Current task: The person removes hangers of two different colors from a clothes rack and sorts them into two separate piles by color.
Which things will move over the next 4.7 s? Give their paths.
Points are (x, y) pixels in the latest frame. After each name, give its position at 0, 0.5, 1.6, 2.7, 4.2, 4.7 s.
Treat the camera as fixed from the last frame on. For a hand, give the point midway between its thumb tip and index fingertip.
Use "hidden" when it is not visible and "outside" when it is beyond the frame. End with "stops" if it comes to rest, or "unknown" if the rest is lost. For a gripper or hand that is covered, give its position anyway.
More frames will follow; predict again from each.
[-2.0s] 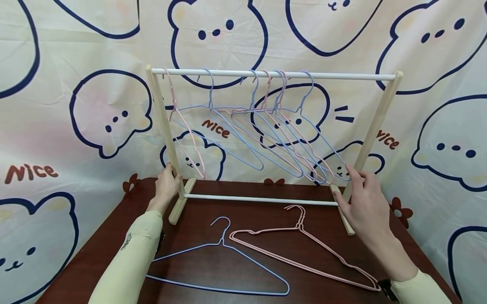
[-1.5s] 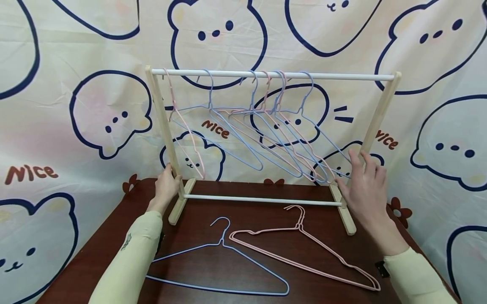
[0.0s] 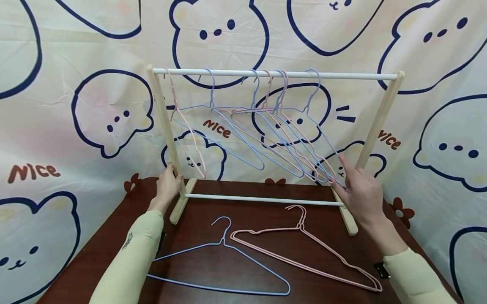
blue wire hanger: (307, 133) (318, 140) (295, 190) (241, 241) (222, 267) (221, 267)
right hand: (329, 167) (341, 176) (319, 221) (277, 254) (261, 271) (289, 226)

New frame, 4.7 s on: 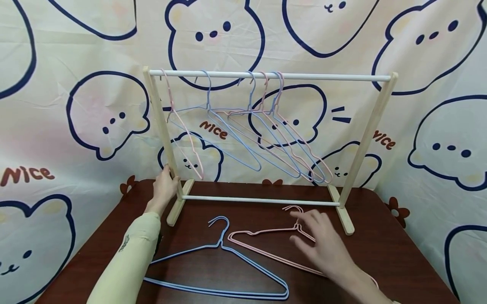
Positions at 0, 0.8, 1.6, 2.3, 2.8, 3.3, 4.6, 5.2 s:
pink wire hanger: (285, 136) (285, 136) (282, 137) (282, 136) (287, 131) (302, 129) (327, 183) (302, 212)
right hand: (286, 227) (311, 185) (308, 167) (309, 167) (314, 166) (327, 167) (355, 218) (347, 239)

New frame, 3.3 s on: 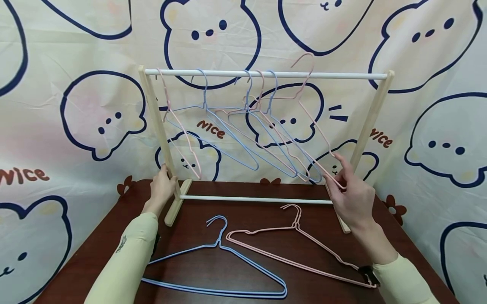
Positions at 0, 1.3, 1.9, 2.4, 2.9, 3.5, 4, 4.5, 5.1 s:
pink wire hanger: (299, 128) (323, 182) (300, 211) (297, 235) (297, 244) stops
right hand: (323, 166) (352, 217) (344, 237) (341, 252) (344, 263) (339, 261) (327, 224) (319, 197) (308, 173)

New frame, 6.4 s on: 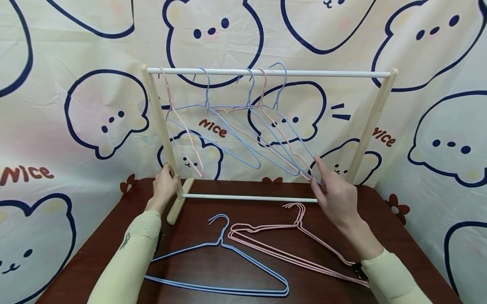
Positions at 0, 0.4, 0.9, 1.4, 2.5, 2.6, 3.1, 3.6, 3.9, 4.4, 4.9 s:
blue wire hanger: (279, 132) (294, 133) (303, 155) (298, 183) (244, 237) (238, 239) (225, 254) (220, 265) stops
right hand: (309, 169) (322, 176) (332, 198) (333, 218) (294, 250) (290, 252) (274, 262) (268, 282) (268, 274) (285, 223) (303, 185)

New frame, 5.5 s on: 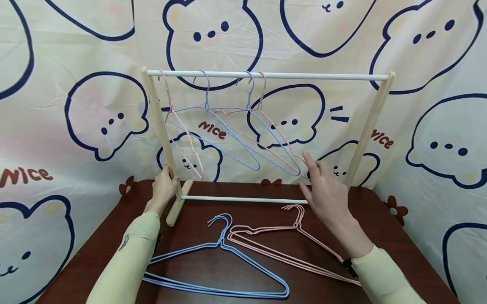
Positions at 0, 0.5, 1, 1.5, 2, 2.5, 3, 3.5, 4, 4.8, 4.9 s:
pink wire hanger: (266, 133) (265, 134) (274, 130) (288, 131) (298, 153) (309, 176) (299, 208) (302, 232) (300, 243) (298, 246) (298, 246)
right hand: (296, 168) (296, 164) (304, 165) (320, 172) (334, 194) (349, 214) (345, 234) (350, 250) (352, 263) (346, 245) (341, 235)

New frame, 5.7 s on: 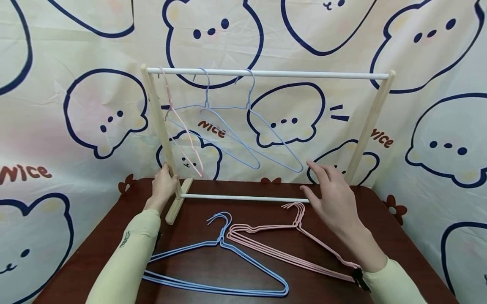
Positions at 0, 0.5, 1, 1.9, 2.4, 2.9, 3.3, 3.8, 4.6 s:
blue wire hanger: (255, 131) (255, 131) (250, 133) (270, 125) (269, 143) (275, 175) (264, 202) (237, 236) (220, 261)
right hand: (299, 175) (286, 163) (276, 159) (295, 163) (296, 178) (303, 204) (301, 223) (280, 250) (267, 271)

